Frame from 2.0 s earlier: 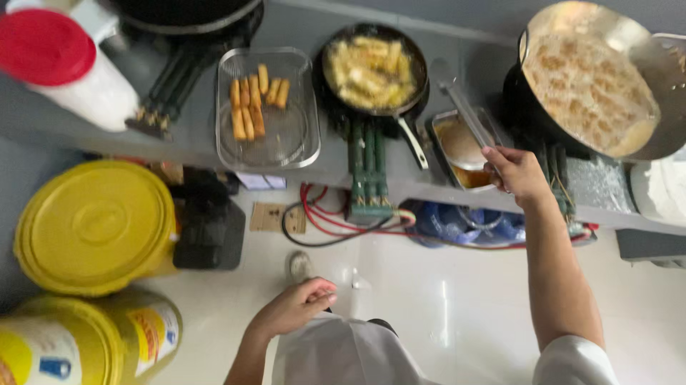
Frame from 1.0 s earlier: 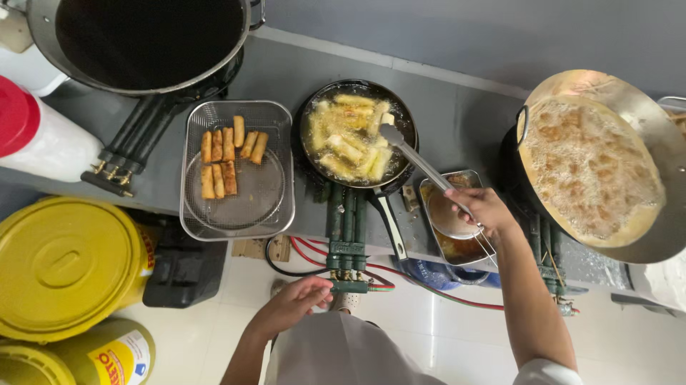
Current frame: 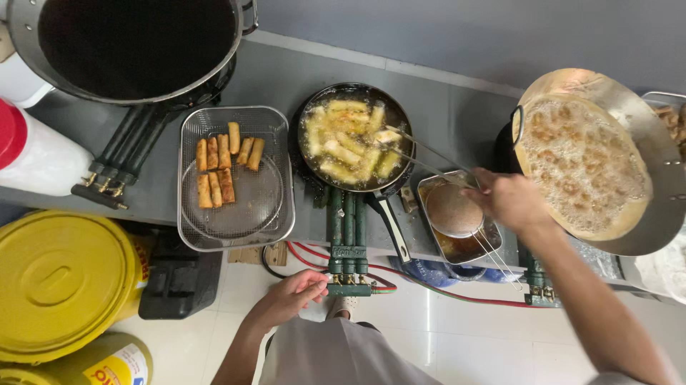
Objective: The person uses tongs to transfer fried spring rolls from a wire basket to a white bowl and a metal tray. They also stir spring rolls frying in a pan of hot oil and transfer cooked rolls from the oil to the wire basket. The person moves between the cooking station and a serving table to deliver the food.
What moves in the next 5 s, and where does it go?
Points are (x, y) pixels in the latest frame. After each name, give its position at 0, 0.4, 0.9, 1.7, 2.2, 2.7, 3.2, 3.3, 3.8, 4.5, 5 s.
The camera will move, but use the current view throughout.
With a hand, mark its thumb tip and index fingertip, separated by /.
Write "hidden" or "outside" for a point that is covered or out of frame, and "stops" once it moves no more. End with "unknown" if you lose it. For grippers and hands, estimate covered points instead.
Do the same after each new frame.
metal tongs: (434, 161) (442, 174) (438, 153) (422, 155) (448, 192) (425, 180) (444, 172) (446, 173) (441, 169) (429, 177) (432, 187)
left hand: (319, 285)/(325, 281) (313, 285)/(319, 283) (319, 291)/(325, 288) (324, 286)/(329, 284) (340, 276)/(344, 275) (326, 284)/(332, 283) (319, 288)/(325, 285) (321, 288)/(327, 286) (329, 294)/(331, 293) (361, 304)/(363, 304) (356, 302)/(359, 300)
right hand: (465, 193)/(476, 174) (462, 197)/(469, 177) (454, 161)/(460, 179) (447, 184)/(454, 182) (467, 231)/(479, 212) (452, 210)/(460, 191) (478, 187)/(483, 196) (473, 182)/(483, 197) (472, 178)/(477, 190) (464, 186)/(465, 193) (467, 213)/(473, 192)

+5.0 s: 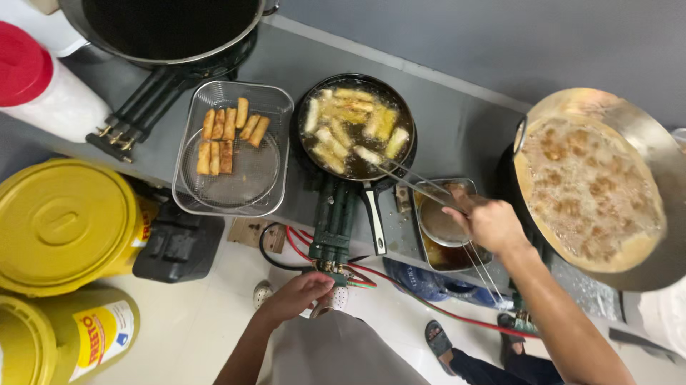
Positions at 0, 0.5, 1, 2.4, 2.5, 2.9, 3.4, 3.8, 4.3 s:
metal tongs: (416, 182) (412, 192) (415, 143) (417, 152) (411, 153) (378, 146) (368, 136) (399, 146) (417, 137)
left hand: (327, 284)/(332, 284) (280, 282)/(287, 283) (265, 282)/(272, 285) (282, 280)/(287, 281) (279, 279)/(284, 281) (279, 272)/(284, 274) (281, 281)/(287, 284) (287, 277)/(290, 279) (287, 284)/(292, 284)
right hand: (447, 211)/(456, 191) (441, 214)/(452, 189) (431, 160)/(460, 175) (426, 175)/(447, 170) (426, 180)/(443, 171) (404, 181)/(415, 155) (400, 168)/(409, 150) (429, 176)/(438, 178) (450, 159)/(465, 150)

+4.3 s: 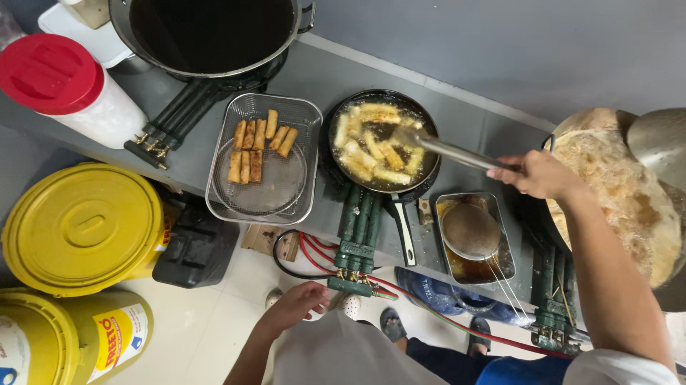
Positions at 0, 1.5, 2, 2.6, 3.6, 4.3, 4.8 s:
metal tongs: (456, 153) (404, 147) (396, 134) (415, 149) (398, 157) (394, 143) (402, 183)
left hand: (323, 294)/(325, 294) (317, 296)/(319, 297) (309, 291)/(313, 294) (309, 287)/(312, 290) (302, 286)/(306, 289) (297, 287)/(301, 291) (298, 283)/(301, 288)
right hand: (490, 175)/(503, 167) (428, 159)/(431, 170) (425, 164)/(434, 150) (456, 180)/(459, 154) (424, 167)/(425, 180) (421, 170)/(421, 169) (421, 213)/(432, 201)

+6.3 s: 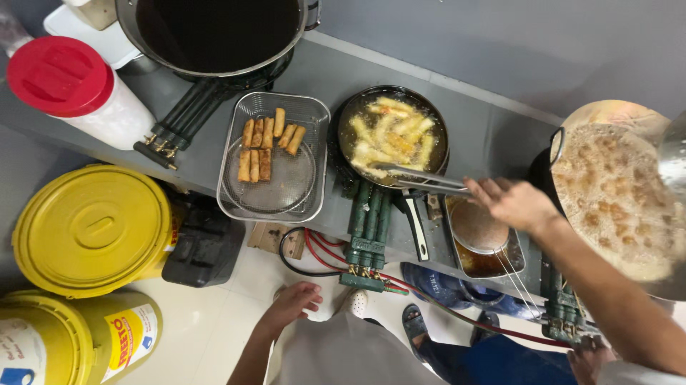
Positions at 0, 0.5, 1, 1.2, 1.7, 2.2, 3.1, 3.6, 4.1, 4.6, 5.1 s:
metal tongs: (427, 181) (426, 191) (438, 188) (444, 182) (430, 190) (420, 186) (439, 187) (433, 190) (439, 194) (439, 200) (446, 183)
left hand: (316, 289)/(317, 292) (317, 284)/(319, 288) (314, 288)/(316, 291) (315, 285)/(317, 290) (316, 284)/(317, 289) (317, 282)/(318, 287) (318, 282)/(319, 286) (316, 292)/(318, 297) (320, 295)/(321, 299) (328, 301)/(329, 305) (327, 290)/(328, 294)
right hand: (487, 201)/(466, 178) (467, 209)/(463, 211) (476, 212)/(481, 202) (491, 219)/(488, 207) (465, 220)/(470, 203) (454, 216)/(459, 200) (480, 217)/(475, 183) (477, 217)/(479, 209) (479, 207)/(472, 219) (479, 209)/(462, 228) (484, 215)/(490, 208)

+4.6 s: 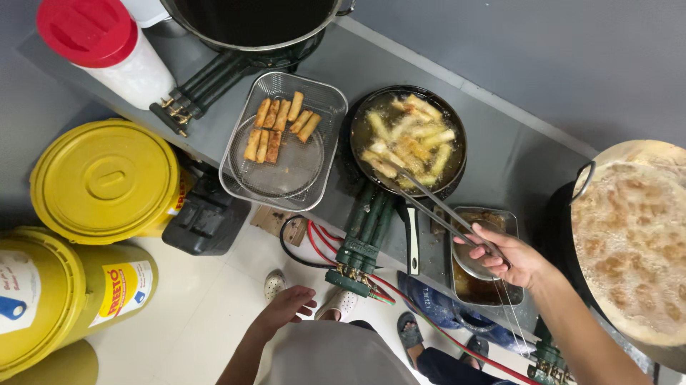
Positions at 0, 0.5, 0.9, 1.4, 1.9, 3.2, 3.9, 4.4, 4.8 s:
metal tongs: (439, 210) (448, 193) (420, 191) (420, 188) (429, 178) (440, 149) (443, 141) (415, 155) (447, 162)
left hand: (311, 292)/(313, 296) (312, 281)/(314, 285) (305, 275)/(307, 278) (298, 273)/(301, 277) (293, 274)/(296, 279) (280, 277)/(283, 280) (287, 273)/(290, 277) stops
right hand: (479, 226)/(458, 243) (482, 234)/(490, 226) (450, 225)/(460, 208) (448, 219)/(457, 204) (454, 214)/(467, 199) (465, 162)/(464, 179) (458, 174)/(468, 174) (426, 186)/(437, 180) (450, 190)/(465, 190)

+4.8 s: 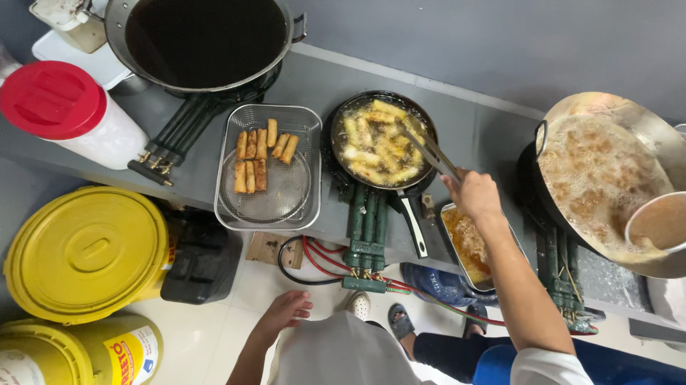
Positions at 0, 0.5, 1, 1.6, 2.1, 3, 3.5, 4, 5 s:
metal tongs: (433, 153) (447, 162) (439, 186) (317, 198) (331, 202) (161, 294) (159, 319) (208, 308) (320, 234)
left hand: (306, 294)/(308, 298) (306, 291)/(310, 297) (285, 293)/(290, 298) outside outside outside outside outside outside
right hand: (443, 178)/(454, 175) (466, 198)/(475, 207) (468, 219)/(447, 226) (326, 239)/(350, 223) (340, 243)/(339, 240) (216, 311)/(206, 333) (209, 328)/(187, 358) (236, 328)/(217, 345) (348, 252)/(354, 264)

